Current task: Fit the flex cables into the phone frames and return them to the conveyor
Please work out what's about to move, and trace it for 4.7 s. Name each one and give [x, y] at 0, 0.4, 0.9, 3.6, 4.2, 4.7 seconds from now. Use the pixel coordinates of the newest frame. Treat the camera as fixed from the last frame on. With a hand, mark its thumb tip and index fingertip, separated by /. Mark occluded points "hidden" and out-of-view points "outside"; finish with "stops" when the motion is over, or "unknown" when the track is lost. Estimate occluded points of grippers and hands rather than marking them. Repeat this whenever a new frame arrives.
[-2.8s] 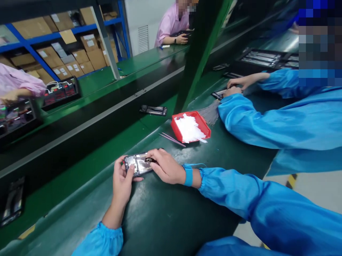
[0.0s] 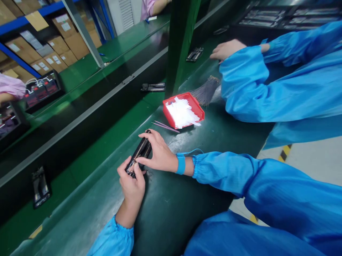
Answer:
black phone frame with flex cable: [139, 154] [133, 160] [138, 174] [114, 122] stops
black phone frame with flex cable: [41, 186] [41, 186] [41, 186] [24, 215] [122, 166] [118, 160]
left hand: [154, 161]/[145, 156] [145, 155]/[140, 150] [156, 159]/[150, 151] [99, 169]/[74, 165] [145, 160]/[145, 154] [142, 156]/[140, 151]
right hand: [153, 157]/[156, 134] [157, 149]/[153, 140] [155, 160]/[154, 151] [157, 162]/[156, 159] [159, 154]/[156, 148] [156, 165]/[155, 164]

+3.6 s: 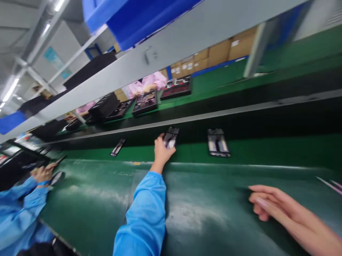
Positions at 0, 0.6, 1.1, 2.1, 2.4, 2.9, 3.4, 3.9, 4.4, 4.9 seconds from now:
black phone frame with flex cable: [170, 138] [273, 163] [275, 156] [281, 161] [303, 163] [314, 172] [317, 175] [311, 173] [321, 165] [329, 167]
left hand: [192, 145]/[180, 131] [251, 175]/[249, 169] [250, 168]/[245, 162] [256, 171]/[240, 160] [248, 165]/[239, 158] [273, 189]/[255, 168] [277, 189]/[260, 171] [272, 185]/[258, 171] [255, 168]/[244, 160] [262, 178]/[250, 165]
right hand: [272, 192]/[263, 187] [282, 188]/[281, 178] [264, 193]/[258, 189] [324, 190]/[298, 170] [289, 196]/[281, 191] [289, 188]/[278, 185] [286, 192]/[280, 186] [286, 193]/[278, 186] [312, 190]/[306, 173] [291, 182]/[308, 166]

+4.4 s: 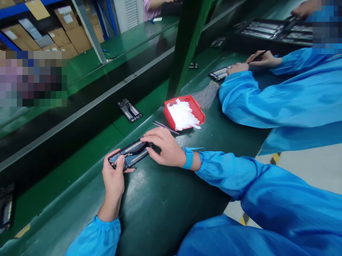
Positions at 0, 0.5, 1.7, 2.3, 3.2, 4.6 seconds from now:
black phone frame with flex cable: [131, 154] [136, 151] [129, 157] [141, 174] [140, 175] [106, 124]
black phone frame with flex cable: [5, 208] [5, 208] [5, 208] [5, 208] [5, 208] [22, 195]
left hand: [142, 153]/[137, 148] [147, 158]/[140, 151] [138, 154]/[136, 145] [159, 160]/[151, 150] [155, 160]/[149, 154] [76, 173]/[47, 172]
right hand: [164, 146]/[158, 139] [160, 145]/[159, 131] [159, 153]/[157, 149] [156, 159]/[153, 150] [158, 161]/[152, 153] [154, 164]/[154, 165]

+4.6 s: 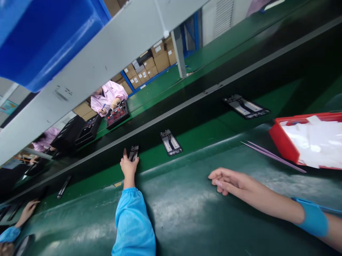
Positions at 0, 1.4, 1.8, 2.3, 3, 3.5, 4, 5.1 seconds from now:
black phone frame with flex cable: [133, 154] [201, 155] [206, 155] [202, 157] [216, 161] [218, 163] [220, 164] [213, 156]
left hand: [153, 155]/[141, 147] [215, 167]/[213, 166] [213, 164]/[210, 160] [215, 163]/[206, 156] [226, 171]/[211, 156] [229, 171]/[216, 159] [231, 173]/[220, 163] [217, 163]/[207, 157]
right hand: [227, 178]/[223, 179] [227, 181]/[229, 178] [242, 162]/[244, 166] [283, 140]/[261, 131] [241, 166]/[238, 168] [236, 173]/[231, 168] [237, 175]/[230, 170] [249, 161]/[240, 147]

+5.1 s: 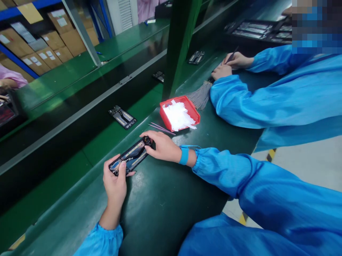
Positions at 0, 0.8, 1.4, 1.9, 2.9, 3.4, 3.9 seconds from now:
black phone frame with flex cable: [132, 156] [138, 161] [128, 163] [131, 171] [140, 177] [131, 174] [111, 158]
left hand: [142, 158]/[136, 154] [152, 168]/[145, 161] [140, 158]/[135, 157] [148, 161]/[140, 151] [155, 162]/[150, 156] [142, 158]/[138, 153] [122, 152]/[118, 147]
right hand: [164, 145]/[157, 136] [151, 162]/[155, 140] [163, 149]/[152, 144] [157, 165]/[154, 156] [157, 164]/[154, 161] [155, 168]/[147, 154] [156, 156]/[152, 142]

